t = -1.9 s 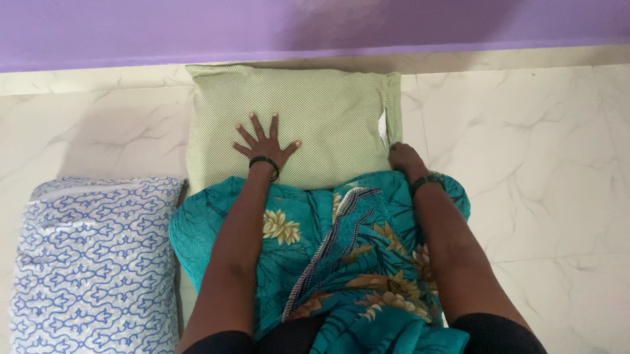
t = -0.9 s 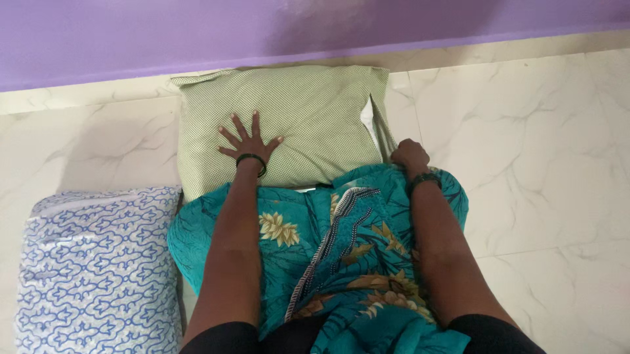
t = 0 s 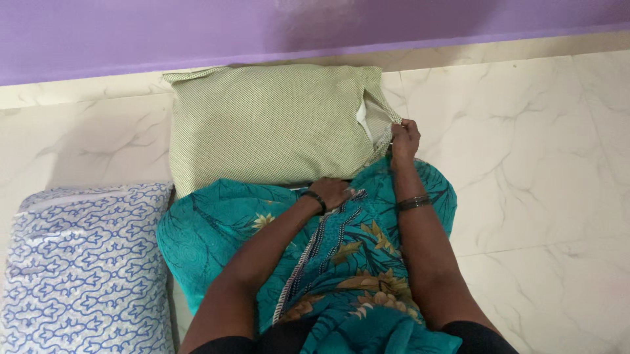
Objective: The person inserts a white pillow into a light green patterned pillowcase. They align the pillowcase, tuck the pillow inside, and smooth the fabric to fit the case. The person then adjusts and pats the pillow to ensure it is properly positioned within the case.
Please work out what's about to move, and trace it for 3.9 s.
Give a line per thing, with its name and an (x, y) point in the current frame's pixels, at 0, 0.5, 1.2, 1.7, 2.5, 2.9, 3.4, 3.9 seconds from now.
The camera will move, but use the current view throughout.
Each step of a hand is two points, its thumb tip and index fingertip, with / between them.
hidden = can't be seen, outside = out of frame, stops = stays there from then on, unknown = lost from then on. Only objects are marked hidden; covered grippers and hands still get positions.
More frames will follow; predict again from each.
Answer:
pillow in light green checked pillowcase: (275, 126) (274, 126) (294, 147) (312, 190) (312, 195) (306, 208) stops
left hand: (350, 191)/(346, 187) (359, 169)/(354, 153) (372, 237)/(352, 238) (242, 310)/(222, 291) (228, 299)/(249, 274) (207, 332)/(222, 320) (320, 290)/(322, 256) (314, 287)/(314, 276)
right hand: (394, 126)/(396, 125) (390, 124)/(392, 123) (374, 194)/(373, 172) (417, 257)/(420, 227) (437, 220)/(444, 219) (428, 269)/(417, 239) (394, 283)/(393, 243) (386, 270)/(372, 236)

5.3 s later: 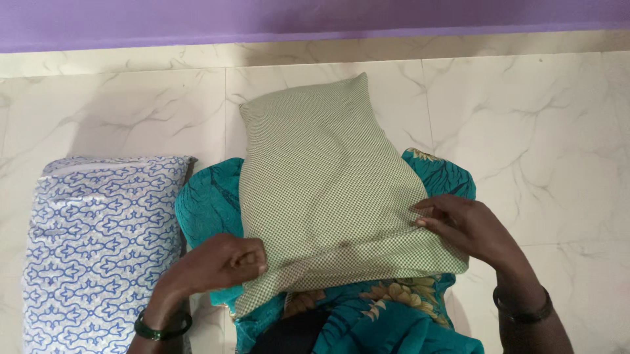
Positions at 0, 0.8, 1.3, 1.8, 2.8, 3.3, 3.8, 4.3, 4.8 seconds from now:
pillow in light green checked pillowcase: (325, 185) (352, 164) (348, 159) (341, 159) (426, 149) (386, 118) (362, 88) (333, 107) (334, 98)
left hand: (263, 268)/(253, 272) (379, 194)/(396, 196) (382, 231)/(395, 219) (380, 256)/(404, 231) (246, 101)/(271, 100) (142, 46)/(178, 80) outside (251, 123)/(240, 131) (247, 98)/(234, 105)
right hand: (420, 224)/(419, 210) (430, 289)/(504, 206) (421, 241)/(436, 192) (385, 211)/(403, 173) (563, 178)/(586, 169) (599, 104)/(576, 97) (580, 8)/(566, 12) (412, 119)/(428, 131) (419, 102)/(434, 104)

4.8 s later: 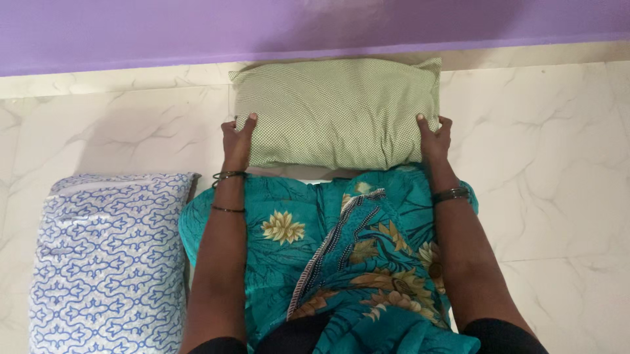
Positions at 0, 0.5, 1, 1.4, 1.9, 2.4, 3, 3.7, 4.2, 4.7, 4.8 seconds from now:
left hand: (252, 116)/(239, 122) (177, 95)/(178, 85) (239, 128)/(222, 135) (248, 144)/(232, 147) (306, 133)/(289, 110) (305, 134)/(291, 112) (349, 144)/(340, 121) (302, 96)/(283, 81) (266, 117)/(248, 108) (325, 142)/(318, 118) (326, 140)/(318, 117)
right hand: (422, 119)/(437, 120) (492, 92)/(494, 89) (424, 123)/(428, 134) (414, 134)/(438, 132) (336, 134)/(349, 111) (301, 125)/(312, 98) (390, 111)/(416, 104) (387, 111)/(413, 104) (386, 115)/(411, 107) (319, 150)/(325, 125) (321, 148)/(329, 123)

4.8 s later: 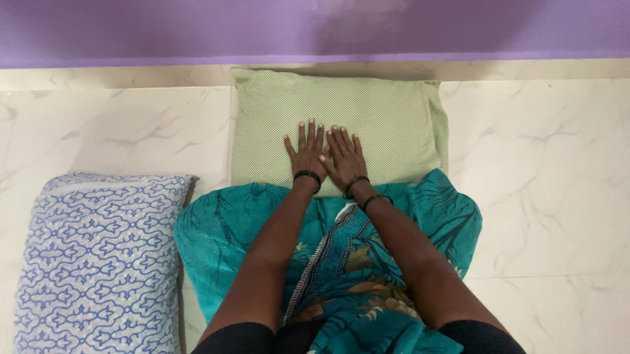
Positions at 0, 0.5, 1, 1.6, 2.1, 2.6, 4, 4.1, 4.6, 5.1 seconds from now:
pillow in light green checked pillowcase: (339, 133) (339, 133) (340, 134) (359, 83) (346, 131) (338, 130) stops
left hand: (328, 147)/(320, 123) (295, 128)/(271, 112) (268, 120)/(233, 124) (218, 111)/(213, 88) (245, 111)/(241, 101) (319, 137)/(310, 114) (320, 138)/(311, 115) (321, 139)/(314, 116) (321, 140)/(314, 118) (349, 136)/(347, 115)
right hand: (323, 155)/(332, 130) (379, 128)/(403, 117) (402, 125)/(432, 132) (481, 125)/(477, 110) (470, 134)/(477, 126) (321, 156)/(326, 129) (346, 142)/(359, 119) (327, 149)/(330, 124) (371, 111)/(388, 95) (350, 135)/(356, 114)

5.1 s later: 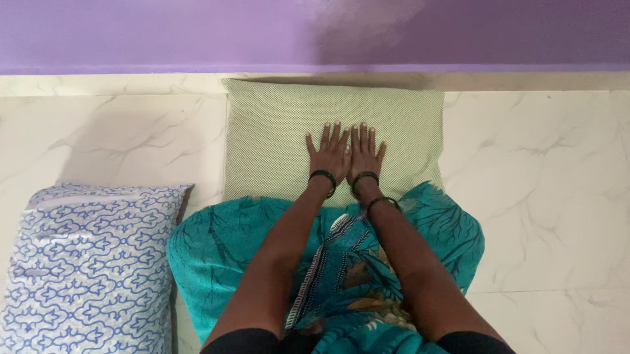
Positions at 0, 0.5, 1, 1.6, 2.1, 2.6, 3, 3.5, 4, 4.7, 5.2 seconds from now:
left hand: (347, 149)/(344, 127) (332, 120)/(316, 97) (273, 129)/(248, 119) (252, 141)/(231, 145) (305, 155)/(290, 138) (271, 147)/(254, 127) (269, 156)/(255, 138) (321, 151)/(315, 127) (331, 126)/(323, 99) (290, 131)/(255, 115) (246, 137)/(242, 137)
right hand: (347, 147)/(354, 125) (348, 149)/(355, 128) (347, 150)/(359, 129) (398, 144)/(415, 140) (355, 155)/(369, 139) (400, 146)/(417, 136) (398, 157)/(411, 148) (337, 159)/(342, 136) (334, 121)/(344, 98) (374, 135)/(407, 125) (397, 143)/(402, 141)

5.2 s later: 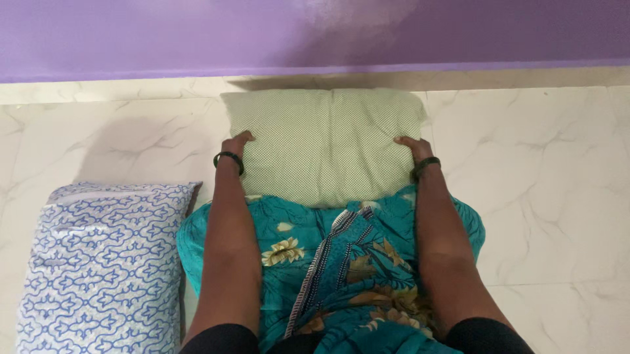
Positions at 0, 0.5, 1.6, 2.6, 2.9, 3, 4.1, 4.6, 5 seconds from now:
left hand: (253, 135)/(249, 136) (195, 126)/(199, 118) (309, 147)/(290, 126) (312, 120)/(292, 101) (285, 128)/(262, 116) (283, 131)/(261, 119) (302, 149)/(290, 128) (276, 152)/(242, 152) (260, 145)/(229, 148)
right hand: (398, 138)/(403, 137) (466, 132)/(462, 128) (367, 129)/(385, 114) (378, 139)/(399, 126) (377, 139)/(398, 125) (377, 138)/(398, 125) (395, 137)/(419, 131) (398, 155)/(429, 156) (424, 149)/(442, 141)

